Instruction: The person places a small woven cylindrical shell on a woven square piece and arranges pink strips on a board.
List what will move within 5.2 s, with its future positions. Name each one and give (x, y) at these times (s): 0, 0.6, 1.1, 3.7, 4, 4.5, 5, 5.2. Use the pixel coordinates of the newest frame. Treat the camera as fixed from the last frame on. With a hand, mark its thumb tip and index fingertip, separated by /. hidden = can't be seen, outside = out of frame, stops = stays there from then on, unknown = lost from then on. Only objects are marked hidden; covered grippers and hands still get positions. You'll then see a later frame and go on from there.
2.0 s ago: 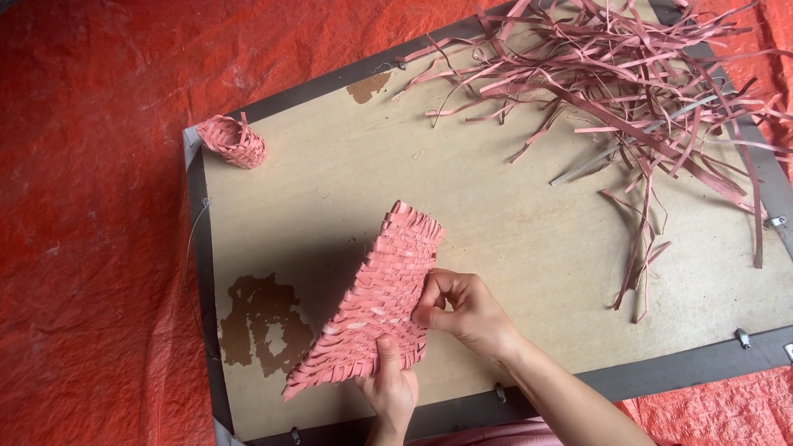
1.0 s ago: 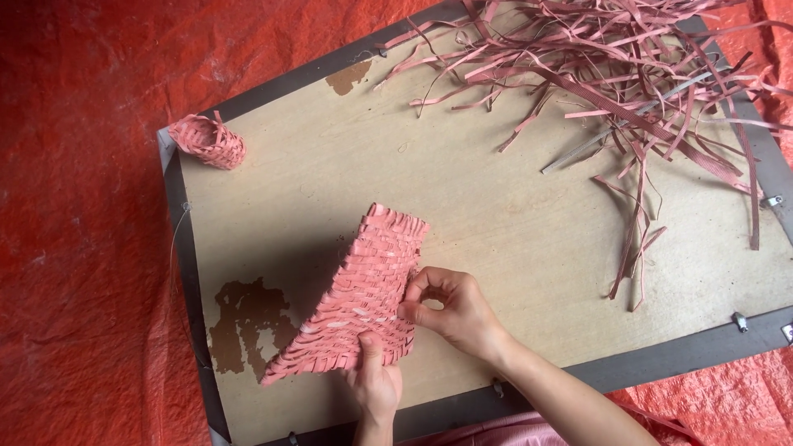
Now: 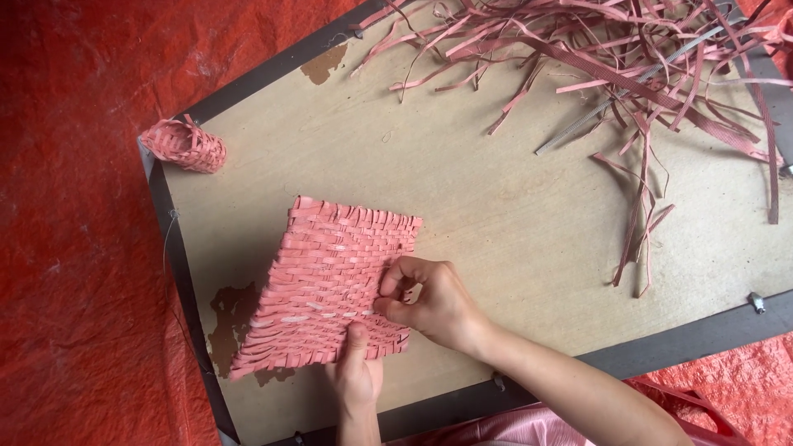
left hand: (358, 329)/(334, 295) (359, 318)/(329, 295) (354, 311)/(342, 294) (399, 329)/(385, 296) (396, 335)/(377, 301) (393, 335)/(382, 302) (382, 360)/(352, 317) (308, 309)/(266, 277)
right hand: (375, 305)/(387, 301) (382, 295)/(372, 292) (392, 323)/(375, 299) (413, 292)/(401, 281) (380, 254)/(355, 249) (368, 243)/(378, 248) (402, 230)/(401, 227) (421, 233)/(409, 221)

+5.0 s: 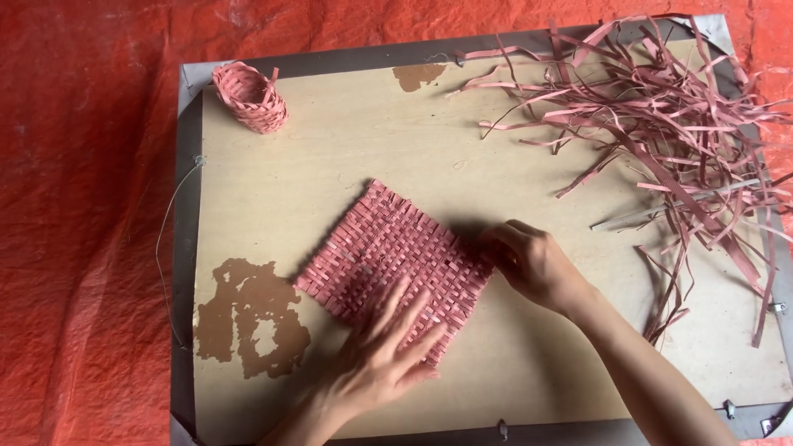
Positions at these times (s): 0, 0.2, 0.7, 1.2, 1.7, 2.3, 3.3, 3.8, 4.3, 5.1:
pink woven square mat: (395, 273) (395, 273) (401, 255) (415, 294) (427, 308) (430, 263) (449, 211) (441, 246) (436, 241) (422, 247)
left hand: (440, 369)/(440, 317) (370, 296)/(353, 251) (364, 191)/(362, 177) (374, 216)/(375, 224) (391, 247)/(379, 245) (392, 216)/(380, 214) (305, 227)/(315, 195) (345, 253)/(330, 215) (390, 230)/(363, 186) (496, 308)/(484, 243)
right hand: (488, 247)/(487, 244) (504, 256)/(495, 241) (441, 231)/(441, 201) (459, 256)/(454, 240) (445, 265)/(443, 235) (456, 229)/(449, 221) (430, 282)/(424, 274) (543, 201)/(526, 173) (539, 203)/(518, 175) (508, 259)/(505, 239)

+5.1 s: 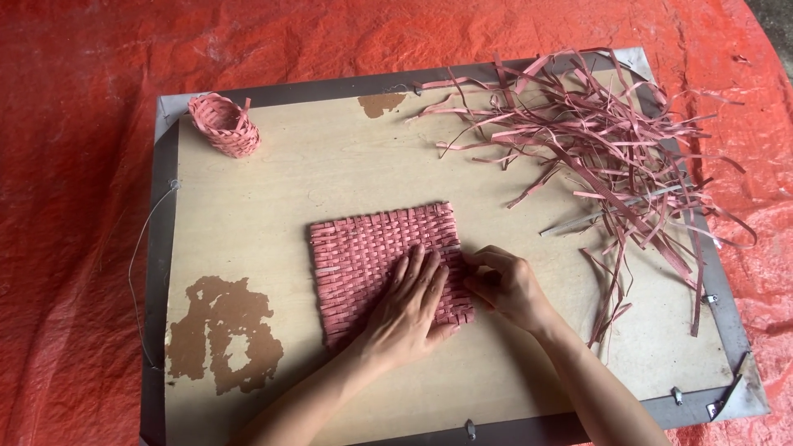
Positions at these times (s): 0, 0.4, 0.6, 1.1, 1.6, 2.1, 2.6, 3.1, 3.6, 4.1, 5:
pink woven square mat: (389, 273) (389, 273) (389, 273) (389, 273) (389, 273) (381, 276) (394, 274) (396, 268) (392, 252) (395, 228) (245, 169)
small pink woven cylinder: (226, 125) (226, 125) (226, 125) (226, 125) (226, 125) (226, 125) (226, 125) (226, 125) (226, 125) (226, 125) (120, 116)
left hand: (458, 327)/(445, 267) (458, 326)/(451, 275) (458, 327)/(453, 274) (457, 330)/(452, 282) (349, 259)/(326, 219) (304, 271)/(295, 235) (274, 272)/(272, 238) (329, 269)/(328, 257) (328, 254)/(324, 248) (287, 214)/(276, 194) (148, 145)/(117, 132)
right hand: (467, 280)/(463, 262) (468, 270)/(471, 278) (467, 276)/(461, 263) (459, 243)/(454, 234) (481, 246)/(481, 219) (456, 266)/(457, 232) (476, 258)/(478, 231) (482, 262)/(477, 230) (475, 244)/(462, 226) (471, 225)/(462, 208) (308, 139)/(319, 133)

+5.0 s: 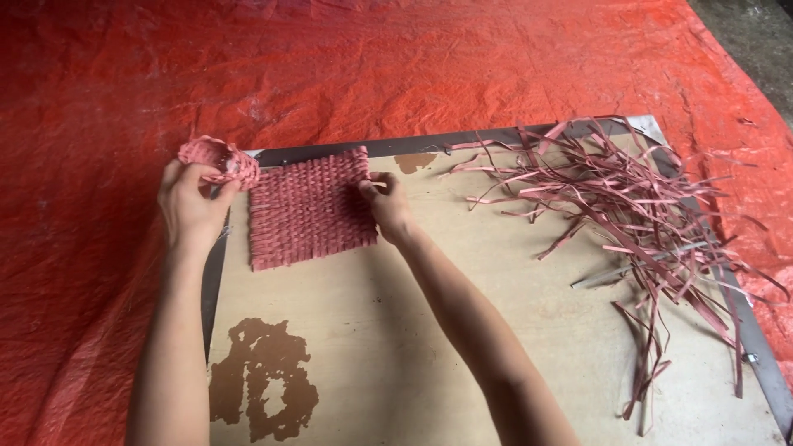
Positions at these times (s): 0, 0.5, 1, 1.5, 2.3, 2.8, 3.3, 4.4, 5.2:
pink woven square mat: (312, 207) (287, 218) (292, 219) stops
small pink woven cylinder: (221, 162) (242, 191) (243, 192) (248, 204) (361, 285) (377, 291) (380, 297) (382, 304) (318, 229)
left hand: (238, 185)/(216, 175) (217, 207)/(191, 174) (277, 208)/(207, 185) (282, 219)/(226, 201) (385, 315)/(349, 257) (393, 320)/(356, 267) (395, 325)/(356, 270) (396, 313)/(355, 280) (349, 251)/(303, 220)
right hand: (364, 183)/(372, 178) (349, 216)/(351, 196) (345, 257)/(342, 236) (350, 249)/(349, 232) (385, 296)/(388, 300) (396, 315)/(398, 311) (402, 313)/(408, 309) (401, 321)/(389, 308) (395, 289)/(391, 268)

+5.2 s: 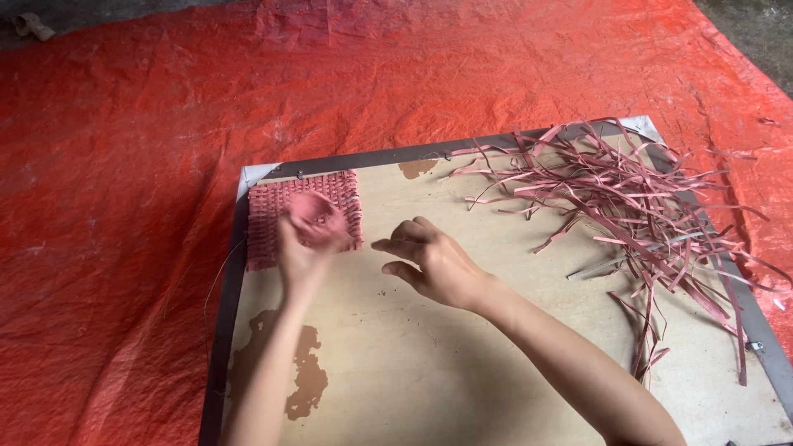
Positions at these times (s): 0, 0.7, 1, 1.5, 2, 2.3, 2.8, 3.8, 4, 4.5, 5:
small pink woven cylinder: (317, 219) (272, 175) stops
long pink strip: hidden hidden hidden hidden hidden hidden (573, 229) (450, 332) (434, 334) (435, 325) (444, 329)
left hand: (347, 242)/(307, 215) (265, 202)/(203, 192) (377, 256)/(380, 241) (562, 222)/(586, 205) (567, 233)/(564, 235) (496, 259)/(514, 262) (501, 277)/(497, 257) (418, 252)/(418, 248) (426, 263)/(418, 252) (422, 320)/(440, 310) (422, 327)/(443, 320)
right hand: (383, 270)/(380, 252) (520, 275)/(521, 261) (677, 260)/(693, 240) (670, 276)/(674, 267) (692, 202)/(695, 200) (679, 186)/(677, 192) (640, 205)/(645, 195) (465, 351)/(451, 334) (458, 360)/(439, 346) (451, 357)/(436, 341) (507, 338)/(508, 328)

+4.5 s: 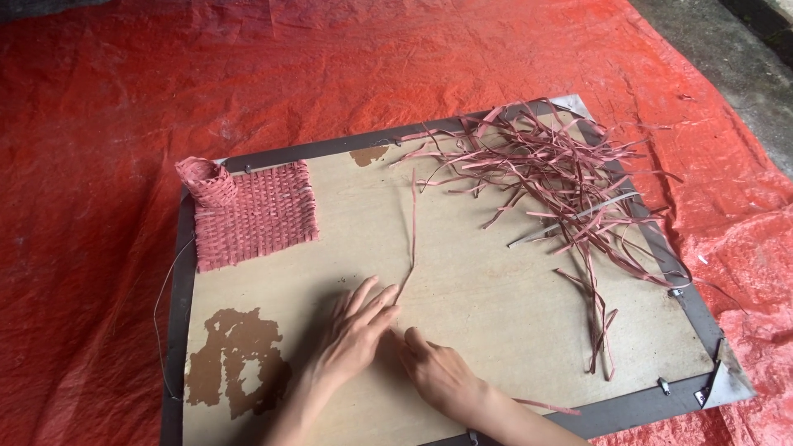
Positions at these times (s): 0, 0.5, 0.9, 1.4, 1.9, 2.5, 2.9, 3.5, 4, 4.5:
long pink strip: (393, 325) (402, 328) (396, 329) (416, 335) (389, 321) (394, 321) (397, 317) (378, 329) (377, 324) (383, 324)
short pink strip: hidden hidden hidden hidden hidden (659, 238) (551, 290) (395, 343) (388, 337) (385, 336)
left hand: (379, 321)/(396, 309) (380, 328)/(400, 319) (392, 328)/(394, 326) (430, 346)/(428, 349) (401, 327)/(403, 325) (402, 324)/(407, 327) (406, 328)/(409, 327) (367, 328)/(379, 326) (370, 335)/(385, 320) (389, 343)/(382, 325)
right hand: (411, 354)/(396, 340) (462, 329)/(462, 320) (601, 292)/(602, 294) (645, 222)/(650, 224) (599, 238)/(600, 242) (666, 203)/(668, 204) (558, 230)/(555, 227) (391, 286)/(394, 291) (382, 281)/(385, 281) (395, 315)/(398, 314)

